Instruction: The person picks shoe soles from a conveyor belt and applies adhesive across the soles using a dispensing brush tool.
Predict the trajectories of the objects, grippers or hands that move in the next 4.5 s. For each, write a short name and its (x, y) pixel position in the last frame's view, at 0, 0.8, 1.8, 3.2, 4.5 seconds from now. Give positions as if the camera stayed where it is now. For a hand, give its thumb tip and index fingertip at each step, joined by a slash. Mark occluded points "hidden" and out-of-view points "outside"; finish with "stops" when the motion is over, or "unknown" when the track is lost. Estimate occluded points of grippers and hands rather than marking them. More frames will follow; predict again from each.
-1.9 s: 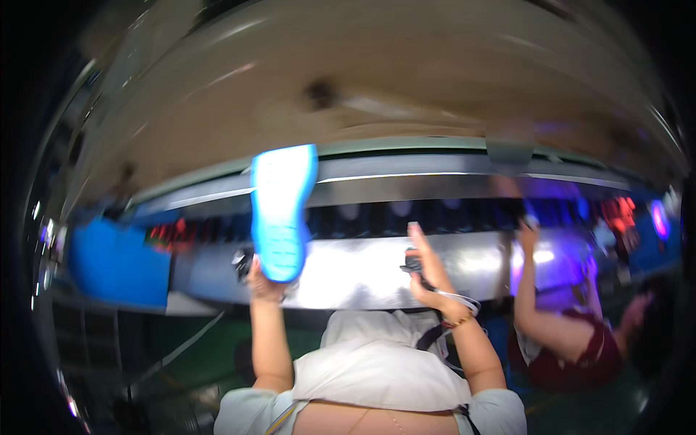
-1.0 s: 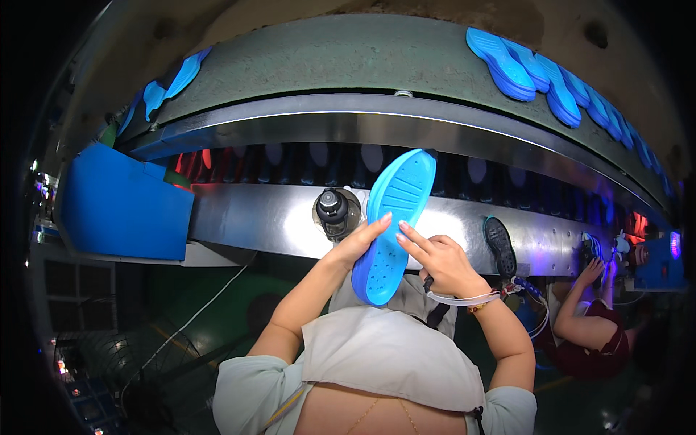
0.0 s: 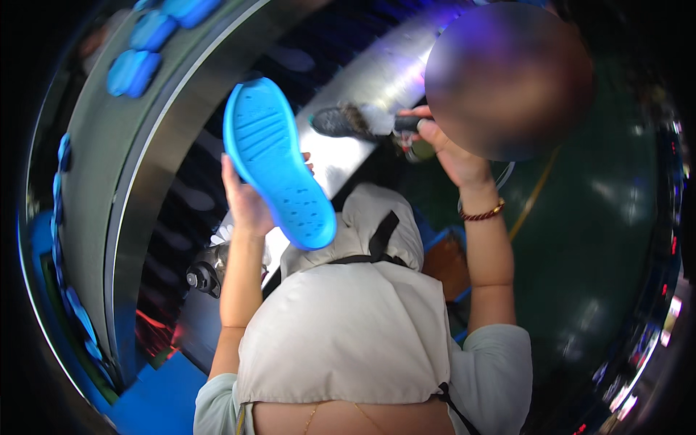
blue shoe sole: (276, 165) (279, 177) (215, 183) (293, 156) (273, 169)
black-handled glue dispensing brush: (400, 123) (282, 170) (310, 178) (338, 182) (344, 203)
left hand: (221, 158)/(289, 139) (234, 197)/(262, 152) (179, 226)/(216, 147) (242, 168)/(279, 151) (218, 178)/(259, 138)
right hand: (419, 128)/(411, 115) (273, 178)/(265, 170) (309, 194)/(292, 185) (345, 197)/(323, 189) (336, 204)/(327, 199)

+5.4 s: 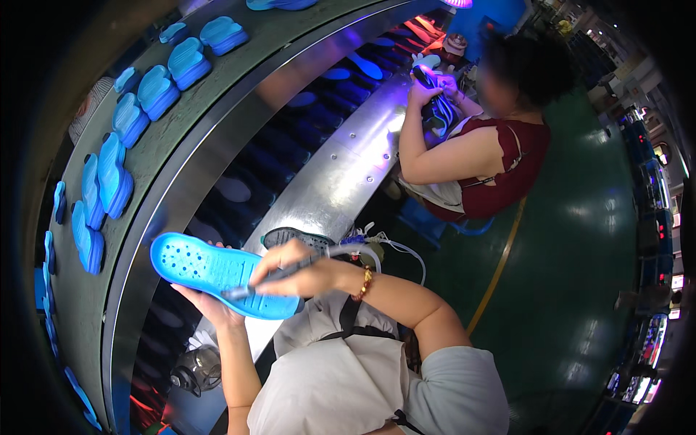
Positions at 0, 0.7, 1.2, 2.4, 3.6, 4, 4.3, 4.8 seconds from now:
blue shoe sole: (224, 276) (208, 281) (211, 237) (285, 260) (264, 262) (249, 275) (232, 306) (109, 385)
black-handled glue dispensing brush: (277, 274) (317, 280) (289, 285) (320, 277) (312, 207) (306, 262) (316, 218) (297, 227)
left hand: (173, 284)/(206, 243) (159, 306)/(181, 246) (200, 285)/(213, 253) (248, 258)/(271, 261) (232, 278)/(255, 266) (219, 300)/(242, 281) (211, 334)/(228, 312) (126, 427)/(110, 393)
right hand: (263, 292)/(256, 284) (314, 296)/(299, 289) (290, 292)/(277, 285) (316, 282)/(306, 281) (298, 211)/(296, 205) (304, 265)/(295, 262) (315, 214)/(308, 213) (299, 220)/(291, 220)

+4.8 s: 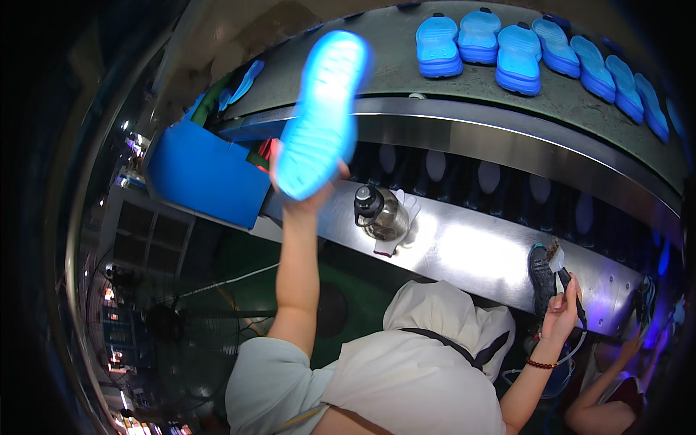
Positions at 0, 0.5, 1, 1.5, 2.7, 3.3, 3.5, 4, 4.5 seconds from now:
black-handled glue dispensing brush: (567, 283) (558, 306) (565, 323) (567, 319) (572, 291) (574, 286) (574, 279) (575, 260) (582, 269)
blue shoe sole: (438, 46) (438, 46) (438, 46) (438, 46) (388, 140) (538, 272) (541, 275) (539, 275) (529, 275)
blue shoe sole: (519, 59) (519, 59) (505, 41) (544, 45) (563, 64) stops
left hand: (271, 147)/(312, 121) (457, 67)/(441, 23) (505, 61)/(476, 35) (544, 69)/(522, 57) (354, 194)/(387, 168) (514, 218)/(556, 260) (520, 222)/(562, 263) (526, 230)/(554, 249) (507, 224)/(553, 260)
right hand: (574, 283)/(570, 273) (564, 304)/(563, 296) (568, 315)/(567, 309) (570, 315)/(568, 310) (569, 287)/(571, 276) (571, 284)/(571, 272) (573, 279)/(571, 267) (570, 252)/(573, 243) (572, 263)/(573, 252)

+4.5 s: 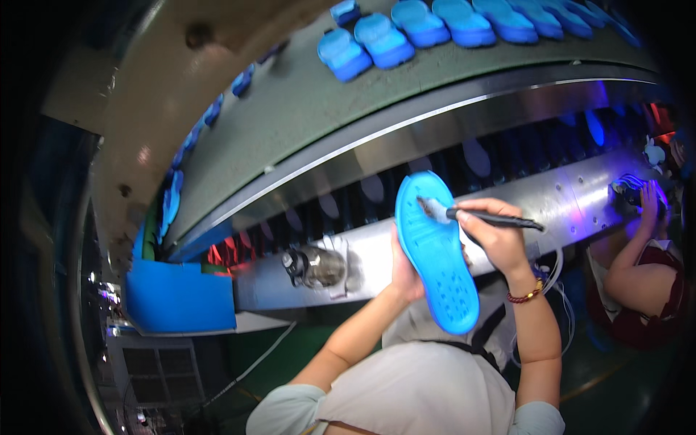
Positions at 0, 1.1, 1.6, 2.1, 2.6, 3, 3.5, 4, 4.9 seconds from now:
black-handled glue dispensing brush: (478, 216) (470, 256) (472, 248) (484, 259) (473, 276) (454, 274) (466, 276) (483, 265) (453, 247)
blue shoe sole: (436, 252) (440, 239) (406, 218) (363, 213) (356, 209) (402, 178) (449, 235) (424, 247) (402, 254)
left hand: (390, 223)/(455, 224) (383, 214)/(443, 207) (355, 214)/(424, 192) (313, 218)/(373, 179) (302, 213)/(367, 172) (372, 220)/(407, 201) (407, 230)/(439, 231) (383, 228)/(409, 238) (360, 229)/(418, 220)
right hand: (462, 218)/(458, 208) (451, 265)/(447, 252) (457, 253)/(453, 241) (462, 274)/(460, 256) (461, 287)/(453, 272) (442, 284)/(436, 268) (457, 284)/(448, 270) (470, 277)/(460, 265) (438, 254)/(436, 242)

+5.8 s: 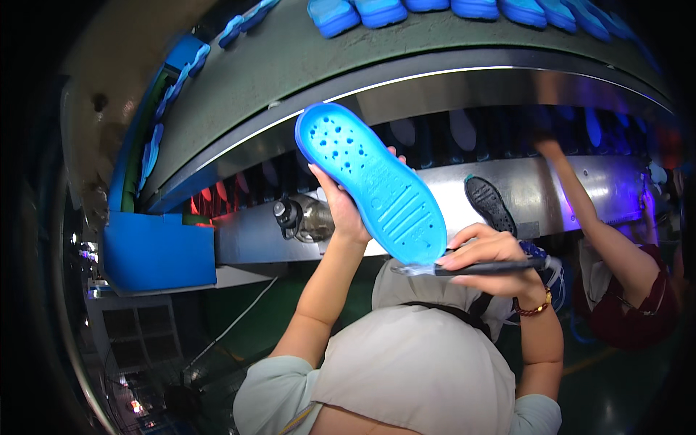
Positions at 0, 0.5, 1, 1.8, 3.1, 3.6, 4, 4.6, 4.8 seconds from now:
black-handled glue dispensing brush: (470, 268) (476, 239) (463, 246) (470, 251) (505, 255) (466, 232) (505, 183) (441, 197) (425, 197)
blue shoe sole: (372, 185) (374, 165) (418, 132) (418, 120) (440, 217) (446, 195) (439, 204) (252, 175) (157, 156)
left hand: (308, 169)/(377, 141) (305, 148)/(377, 118) (366, 158)/(412, 139) (369, 146)/(397, 129) (420, 186)/(436, 199) (407, 182)/(432, 185) (403, 192)/(430, 193) (217, 208)/(245, 183) (162, 189)/(169, 160)
right hand: (458, 273)/(451, 257) (457, 250)/(454, 233) (456, 246)/(453, 229) (455, 249)/(452, 235) (495, 255)/(483, 247) (466, 230)/(457, 224) (489, 180)/(488, 171) (455, 203)/(443, 185) (428, 207)/(425, 184)

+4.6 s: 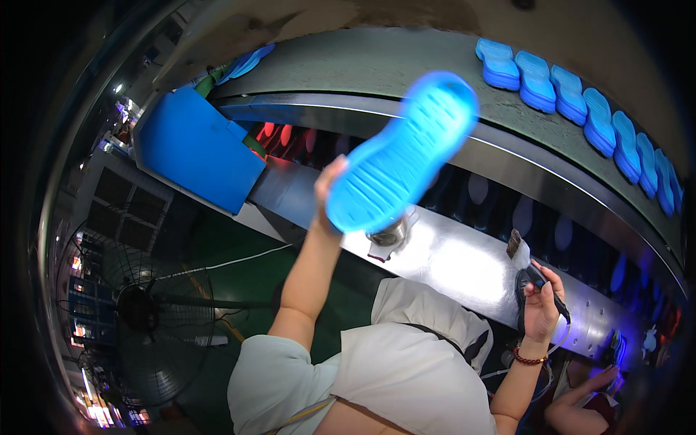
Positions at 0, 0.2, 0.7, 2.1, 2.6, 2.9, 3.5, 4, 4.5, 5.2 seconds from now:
black-handled glue dispensing brush: (537, 276) (524, 269) (537, 304) (560, 295) (561, 271) (532, 281) (550, 308) (546, 322) stops
blue shoe sole: (400, 154) (287, 61) hidden hidden hidden hidden hidden hidden hidden hidden
blue shoe sole: (497, 63) (497, 63) (499, 60) (517, 284) (513, 287) (508, 276) (510, 283) (515, 246) (511, 221) (561, 262)
left hand: (342, 158)/(385, 155) (269, 95)/(294, 74) (502, 90)/(491, 74) (502, 236)/(544, 270) (498, 247)/(540, 277) (496, 240)/(523, 255) (505, 238)/(537, 266) (494, 213)/(543, 244) (481, 190)/(538, 212) (536, 241)/(550, 254)
right hand: (546, 287)/(543, 268) (524, 278)/(528, 259) (533, 306)/(540, 294) (556, 296)/(560, 284) (558, 268)/(558, 260) (528, 277)/(531, 268) (540, 303)/(542, 291) (534, 318)/(538, 303) (536, 322)/(541, 308) (533, 326)/(536, 312)

